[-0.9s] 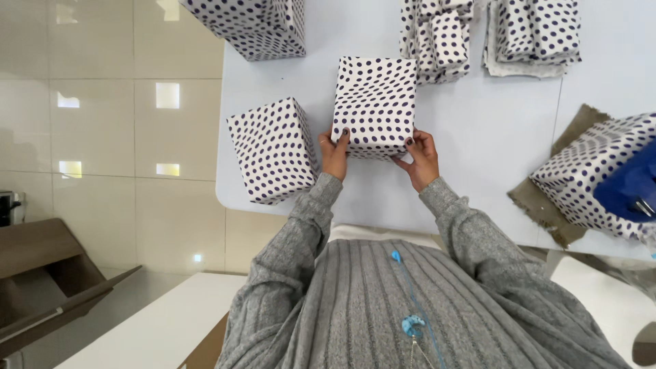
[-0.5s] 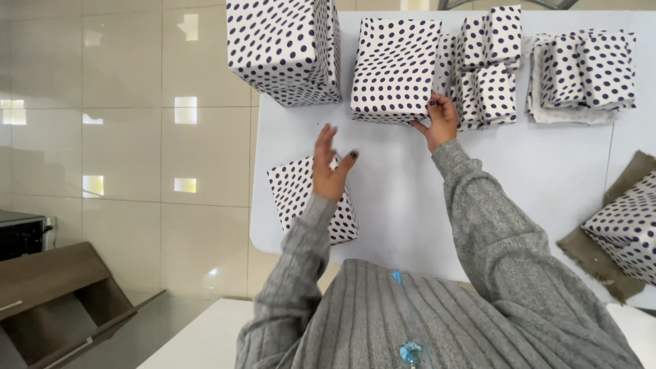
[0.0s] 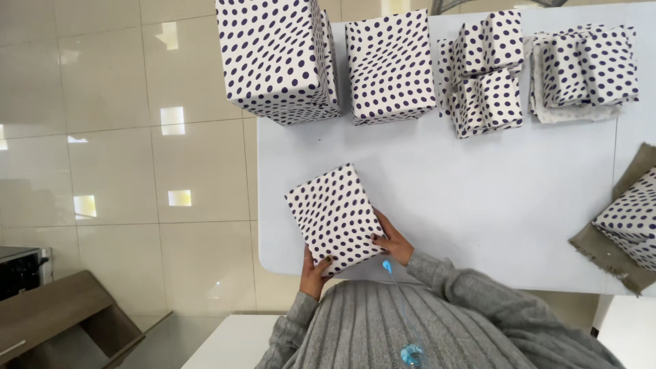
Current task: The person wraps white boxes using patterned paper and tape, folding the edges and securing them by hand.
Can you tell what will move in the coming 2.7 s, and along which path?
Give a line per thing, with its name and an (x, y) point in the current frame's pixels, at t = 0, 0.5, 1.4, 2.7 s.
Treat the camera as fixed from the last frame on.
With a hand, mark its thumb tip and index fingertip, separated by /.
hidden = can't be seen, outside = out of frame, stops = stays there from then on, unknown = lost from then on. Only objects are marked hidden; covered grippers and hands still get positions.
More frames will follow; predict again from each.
polka dot wrapped box: (334, 218) (414, 68) (378, 30) (364, 31)
left hand: (330, 253)/(306, 237) (385, 138)/(360, 101) (342, 89)/(340, 91) (498, 86)/(464, 85)
right hand: (373, 230)/(369, 203) (455, 112)/(467, 78) (454, 53)/(434, 51) (515, 92)/(516, 92)

